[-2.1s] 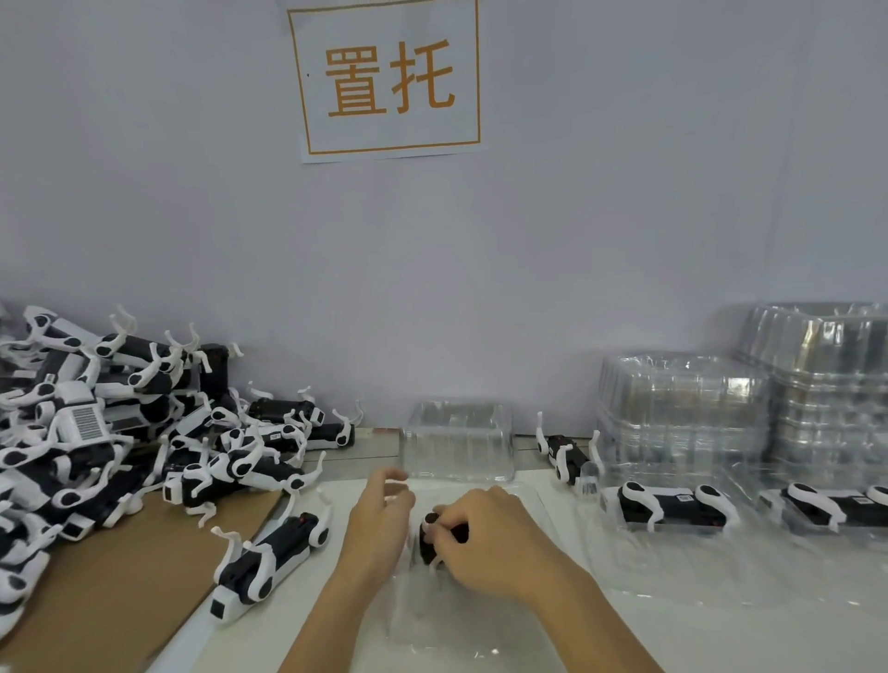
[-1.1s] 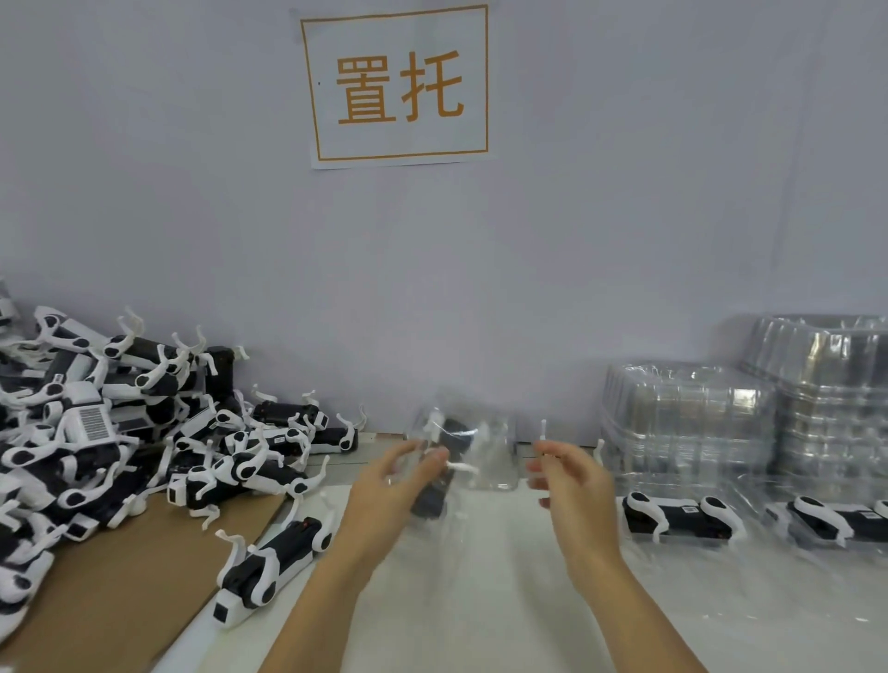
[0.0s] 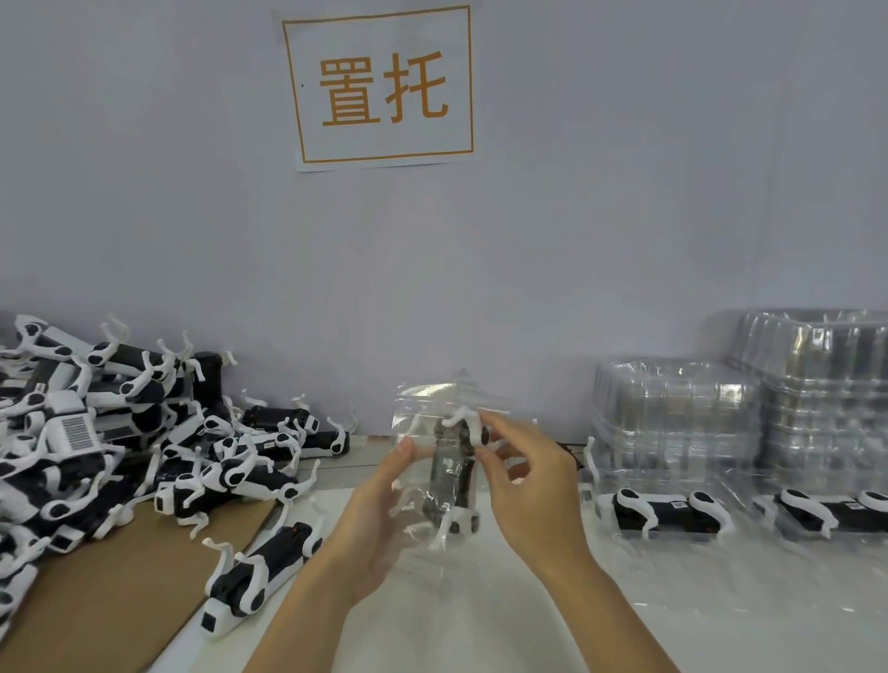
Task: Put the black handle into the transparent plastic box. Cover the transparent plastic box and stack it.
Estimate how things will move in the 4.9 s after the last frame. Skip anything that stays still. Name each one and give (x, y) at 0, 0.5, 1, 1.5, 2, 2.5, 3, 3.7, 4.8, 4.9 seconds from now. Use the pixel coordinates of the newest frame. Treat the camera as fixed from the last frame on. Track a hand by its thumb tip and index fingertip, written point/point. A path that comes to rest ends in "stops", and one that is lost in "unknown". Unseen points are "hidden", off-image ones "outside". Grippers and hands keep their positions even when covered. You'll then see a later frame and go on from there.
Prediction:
black and white toy handle: (452, 472) (435, 506) (460, 543) (589, 432) (703, 443) (837, 456) stops
transparent plastic box: (438, 469) (439, 535) (460, 581) (586, 472) (696, 477) (823, 482) stops
black and white toy handle: (261, 570) (261, 570) (261, 570) (261, 570) (261, 570) (302, 556) (358, 533) (297, 546) stops
stack of transparent plastic boxes: (456, 445) (456, 445) (456, 445) (456, 445) (456, 445) (456, 445) (440, 459) (471, 447) (413, 453) (413, 453)
transparent plastic box: hidden hidden hidden hidden hidden hidden hidden hidden (512, 403) (501, 421)
left hand: (424, 442)/(447, 454) (473, 542)/(443, 475) (402, 512)/(376, 509) (461, 439)/(467, 433) (328, 496)/(315, 491) (355, 540)/(352, 510) (406, 528)/(400, 506) (448, 468)/(467, 468) (414, 514)/(422, 505) (355, 498)/(353, 475)
right hand: (479, 443)/(476, 408) (534, 441)/(525, 419) (520, 513)/(517, 502) (658, 410)/(640, 393) unknown

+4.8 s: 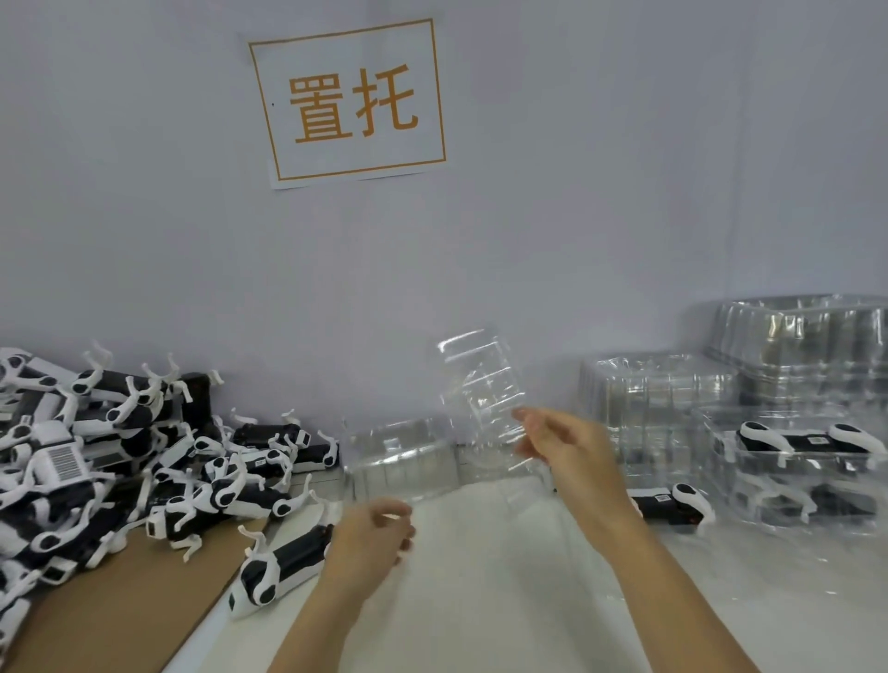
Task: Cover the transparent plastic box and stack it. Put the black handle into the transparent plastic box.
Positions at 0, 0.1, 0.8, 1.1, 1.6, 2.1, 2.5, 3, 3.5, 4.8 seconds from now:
black and white toy handle: (287, 565) (284, 563) (282, 570) (316, 500) (542, 440) (535, 442) (531, 441) (500, 456) (459, 512) (464, 549)
transparent plastic box: (488, 409) (478, 427) (478, 595) (478, 595) (478, 595) (417, 571) (483, 574) (460, 565) (464, 588) (461, 591)
left hand: (403, 523)/(411, 514) (344, 511)/(341, 489) (316, 578)/(336, 551) (365, 509)/(359, 466) (491, 509)/(538, 479) (353, 535)/(365, 512) (421, 506)/(426, 474) (407, 517)/(401, 468) (407, 537)/(416, 499) (405, 535)/(402, 503)
right hand: (525, 414)/(509, 414) (513, 430)/(500, 424) (485, 503)/(484, 523) (478, 467)/(468, 490) (518, 425)/(508, 432) (514, 447)/(522, 451) (514, 446)/(513, 446) (496, 466)/(490, 459) (461, 516)/(448, 486) (498, 528)/(500, 536)

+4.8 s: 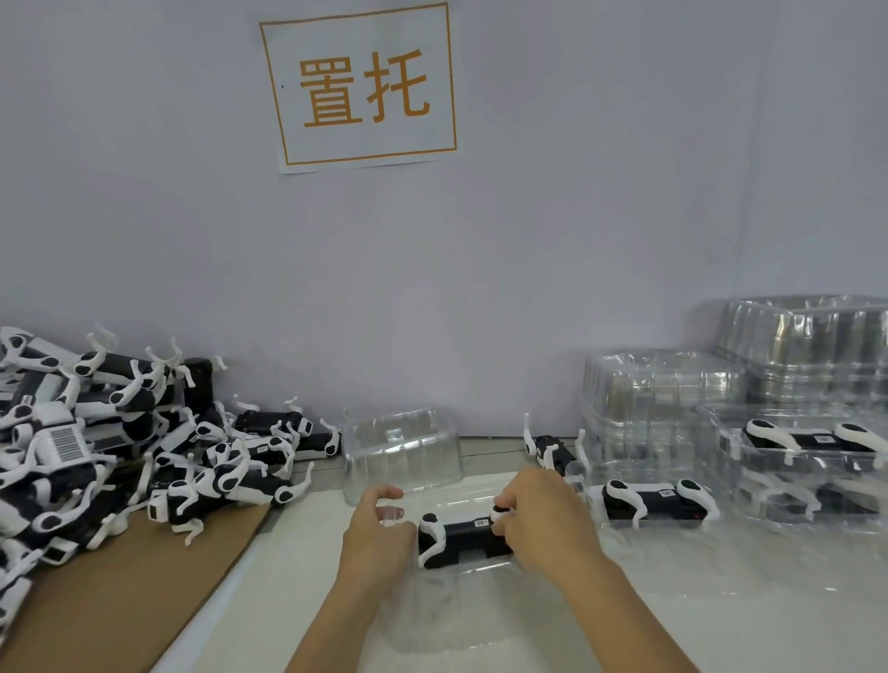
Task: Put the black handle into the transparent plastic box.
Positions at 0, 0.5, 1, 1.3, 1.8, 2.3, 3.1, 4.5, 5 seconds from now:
black and white toy handle: (469, 538) (462, 542) (471, 532) (466, 532) (420, 440) (408, 435) (441, 444) (420, 433) (452, 523)
transparent plastic box: (465, 580) (466, 580) (469, 577) (467, 579) (415, 446) (403, 441) (446, 446) (407, 442) (456, 559)
left hand: (409, 524)/(406, 492) (395, 513)/(405, 492) (505, 538)/(486, 494) (507, 569)/(474, 507) (403, 416)/(421, 418) (345, 420)/(405, 432) (441, 443)/(442, 421) (399, 419)/(417, 427) (476, 567)/(464, 514)
right hand: (502, 519)/(505, 527) (425, 522)/(413, 528) (496, 460)/(469, 461) (525, 448)/(498, 445) (519, 427)/(508, 416) (433, 472)/(429, 460) (509, 401)/(487, 401) (509, 424)/(485, 426) (443, 507)/(429, 497)

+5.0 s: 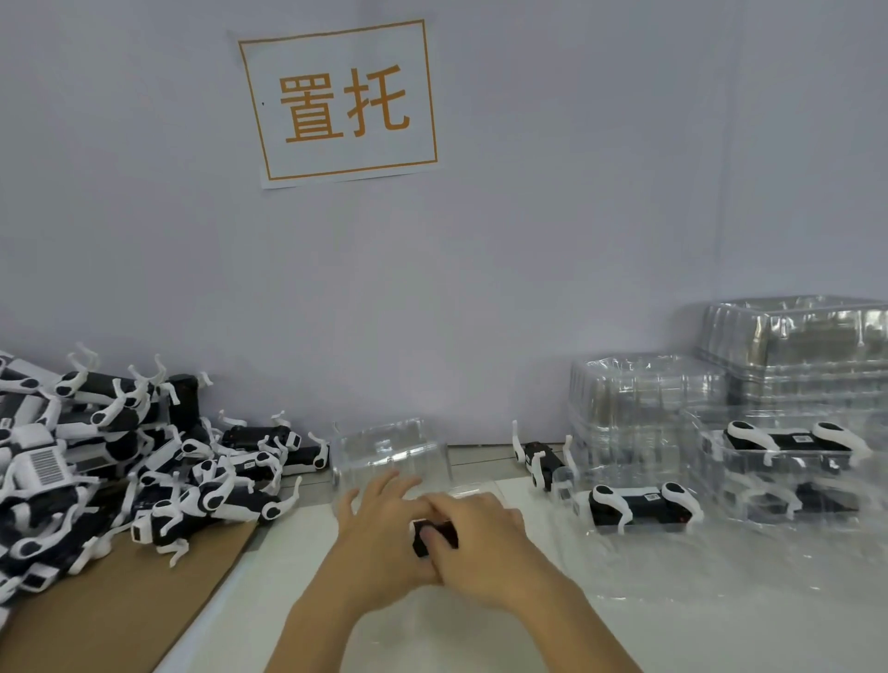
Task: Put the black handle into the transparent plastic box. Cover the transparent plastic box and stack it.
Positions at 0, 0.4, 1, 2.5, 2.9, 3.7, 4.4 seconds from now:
black and white toy handle: (437, 536) (498, 511) (659, 508) stops
stack of transparent plastic boxes: (388, 459) (388, 459) (388, 459) (410, 474) (482, 431) (455, 461) (457, 470)
transparent plastic box: (441, 572) (493, 549) (666, 544) stops
left hand: (462, 579)/(451, 526) (398, 500)/(391, 490) (358, 503)/(365, 496) (407, 469)/(404, 464) (442, 402)/(442, 418) (431, 430)/(423, 428) (476, 464)/(422, 419)
right hand: (428, 519)/(415, 509) (479, 495)/(471, 474) (440, 533)/(423, 520) (517, 485)/(491, 488) (480, 450)/(474, 453) (476, 458)/(467, 463) (483, 453)/(467, 454)

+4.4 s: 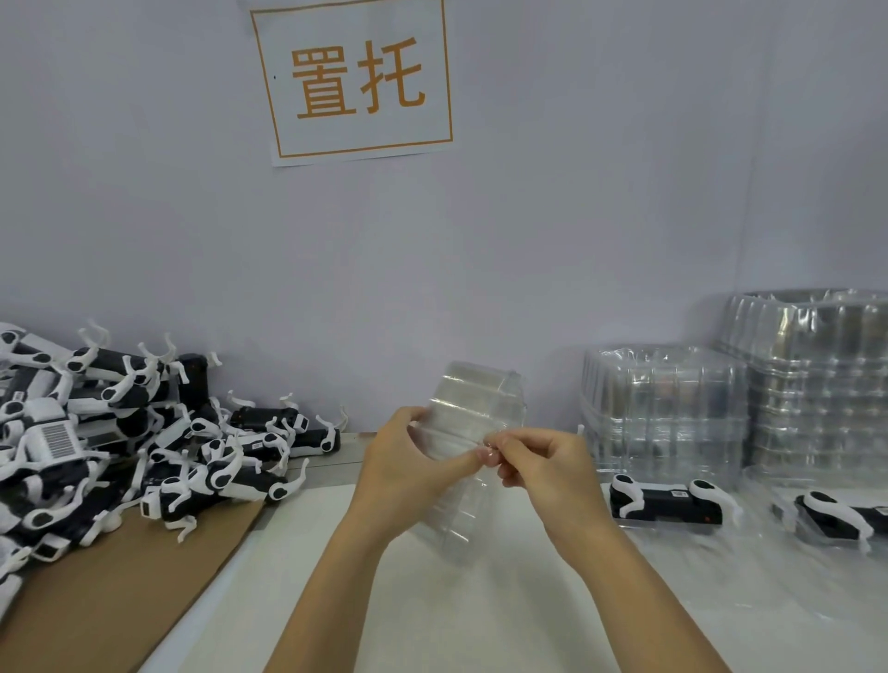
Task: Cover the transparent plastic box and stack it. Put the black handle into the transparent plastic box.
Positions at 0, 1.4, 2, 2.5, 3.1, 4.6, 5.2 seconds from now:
stack of transparent plastic boxes: (468, 455) (401, 450) stops
black and white toy handle: (247, 480) (244, 482) (248, 481) (248, 480) (409, 399) (466, 518) (491, 439)
transparent plastic box: hidden (531, 470) (460, 583) (462, 588) (466, 583) (476, 588) (474, 581)
left hand: (487, 450)/(431, 404) (305, 470)/(302, 457) (280, 490)/(266, 463) (272, 499)/(272, 485) (380, 378)/(374, 370) (414, 499)/(430, 482) (395, 474)/(407, 456)
right hand: (494, 440)/(478, 440) (549, 421)/(535, 426) (536, 511)/(522, 510) (480, 550)/(443, 512) (464, 439)/(446, 454) (480, 526)/(470, 497) (492, 454)/(498, 433)

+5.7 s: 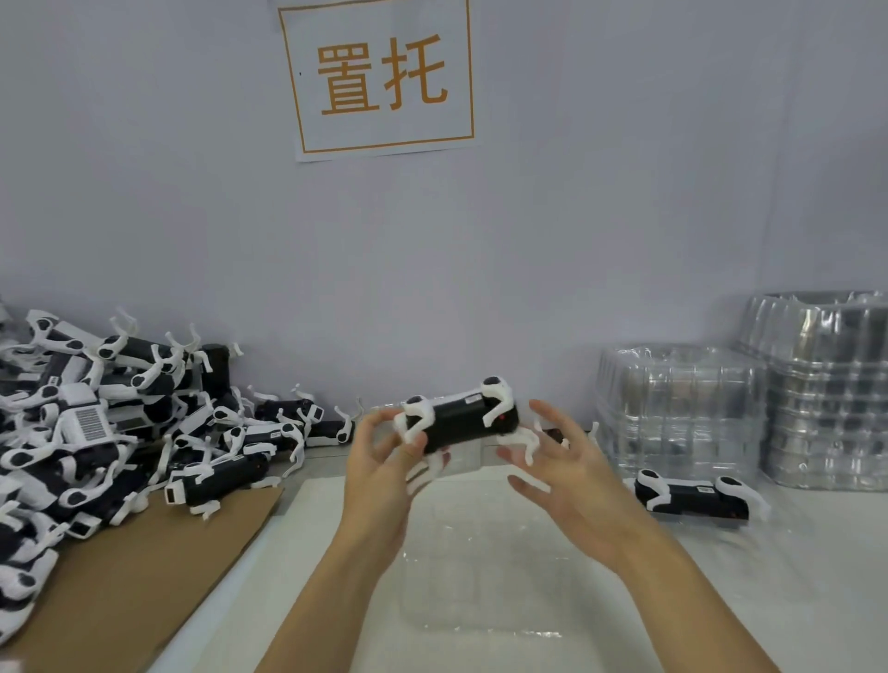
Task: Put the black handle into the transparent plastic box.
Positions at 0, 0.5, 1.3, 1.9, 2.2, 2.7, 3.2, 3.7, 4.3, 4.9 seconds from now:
black and white toy handle: (458, 418) (478, 447) (486, 508) (481, 534) (486, 532) (477, 533) (492, 529) (439, 449) (424, 437) (463, 459)
transparent plastic box: (493, 569) (493, 569) (490, 574) (484, 570) (483, 570) (482, 570) (487, 572) (438, 468) (412, 448) (459, 470)
left hand: (424, 440)/(413, 419) (438, 453)/(433, 412) (424, 499)/(433, 486) (418, 518)/(421, 494) (421, 517)/(422, 493) (410, 501)/(418, 488) (535, 569)/(509, 493) (443, 434)/(441, 416) (368, 422)/(421, 430) (450, 450)/(476, 436)
right hand: (511, 456)/(522, 405) (504, 470)/(477, 424) (481, 511)/(483, 504) (479, 505)/(480, 484) (510, 511)/(509, 498) (443, 509)/(438, 513) (551, 447)/(529, 437) (554, 451)/(538, 438) (441, 483)/(439, 472) (496, 427)/(492, 414)

